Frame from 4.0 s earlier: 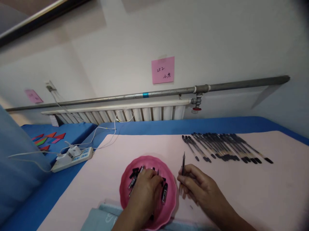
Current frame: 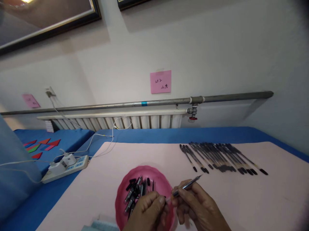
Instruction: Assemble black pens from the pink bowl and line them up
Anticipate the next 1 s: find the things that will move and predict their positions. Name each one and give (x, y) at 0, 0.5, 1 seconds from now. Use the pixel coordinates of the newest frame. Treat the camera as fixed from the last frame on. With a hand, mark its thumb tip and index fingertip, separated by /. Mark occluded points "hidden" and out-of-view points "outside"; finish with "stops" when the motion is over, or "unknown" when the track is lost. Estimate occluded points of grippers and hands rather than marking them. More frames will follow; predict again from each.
small black pen end plug: (169, 200) (175, 201) (172, 212)
left hand: (164, 191)/(165, 209) (135, 179)/(138, 182) (131, 188)/(134, 187)
right hand: (178, 186)/(177, 191) (183, 177)/(182, 185) (178, 182)/(179, 192)

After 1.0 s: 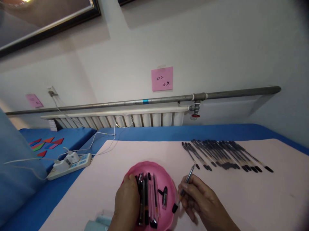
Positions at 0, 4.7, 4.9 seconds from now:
black gel pen with clear barrel: (184, 189) (164, 199) (165, 194)
left hand: (134, 185)/(137, 184) (159, 186)/(156, 188) (149, 178)/(151, 177)

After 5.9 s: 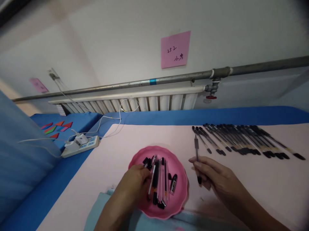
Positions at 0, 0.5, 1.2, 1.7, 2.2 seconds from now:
black gel pen with clear barrel: (197, 160) (197, 162) (195, 164) (180, 182) (179, 181)
black pen grip tip: (196, 142) (195, 143) (191, 145) (167, 179) (167, 177)
left hand: (148, 181)/(154, 186) (152, 199)/(155, 201) (154, 196)/(159, 199) (157, 174)/(155, 172) (156, 172)/(154, 170)
right hand: (194, 161)/(189, 161) (193, 161)/(188, 162) (193, 164)/(187, 167) (183, 188)/(174, 185) (186, 186)/(178, 183)

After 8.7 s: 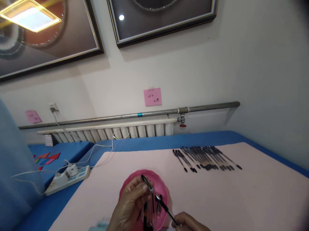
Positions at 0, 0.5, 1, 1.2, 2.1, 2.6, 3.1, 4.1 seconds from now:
black gel pen with clear barrel: hidden (168, 205) (181, 194) (189, 186) (176, 162) stops
clear pen barrel: hidden hidden hidden hidden hidden (142, 189) (143, 188) (163, 178)
black and clear pen cap: (147, 183) (158, 189) (172, 179) (182, 173) hidden hidden hidden hidden
left hand: (148, 184)/(148, 181) (161, 191)/(157, 190) (170, 196)/(167, 192) (164, 191)/(161, 188) (126, 176)/(128, 174) (145, 203)/(146, 205) (142, 192)/(144, 197) (152, 198)/(153, 201)

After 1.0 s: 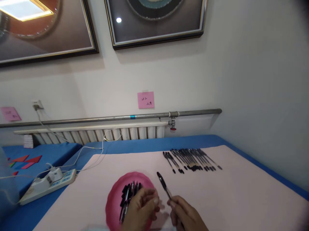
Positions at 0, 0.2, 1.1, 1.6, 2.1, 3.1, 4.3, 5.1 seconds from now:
black gel pen with clear barrel: (168, 194) (176, 186) (166, 163) stops
clear pen barrel: hidden hidden hidden (131, 191) (132, 190) (152, 179) (138, 195) (149, 185)
black and clear pen cap: (161, 180) (170, 174) hidden hidden hidden hidden hidden hidden
black ink refill: hidden hidden hidden hidden hidden hidden (122, 176) (147, 173)
left hand: (158, 196)/(156, 193) (152, 192)/(150, 189) (115, 178)/(117, 176) (134, 205)/(135, 207) (131, 194)/(133, 199) (141, 200)/(141, 203) (126, 176)/(125, 182) (141, 216)/(141, 208)
right hand: (172, 195)/(168, 199) (177, 192)/(174, 187) (171, 167)/(171, 172) (159, 178)/(163, 185) (155, 178)/(158, 185) (151, 175)/(153, 183) (140, 201)/(147, 208) (146, 182)/(149, 189)

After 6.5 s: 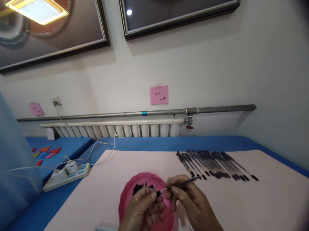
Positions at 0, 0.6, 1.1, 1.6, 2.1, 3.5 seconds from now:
black ink refill: (189, 181) (185, 176) (184, 179) (183, 179) (180, 180) (181, 170)
small black pen end plug: (158, 193) (158, 190) (156, 192) (157, 189) (154, 197) (176, 204)
left hand: (157, 191)/(155, 193) (155, 185)/(159, 195) (155, 185)/(159, 204) (156, 187)/(160, 203) (154, 185)/(159, 205) (132, 204)/(138, 205)
right hand: (173, 184)/(170, 184) (172, 177)/(172, 182) (170, 180)/(170, 185) (169, 178)/(171, 185) (167, 180)/(168, 187) (174, 178)/(179, 188)

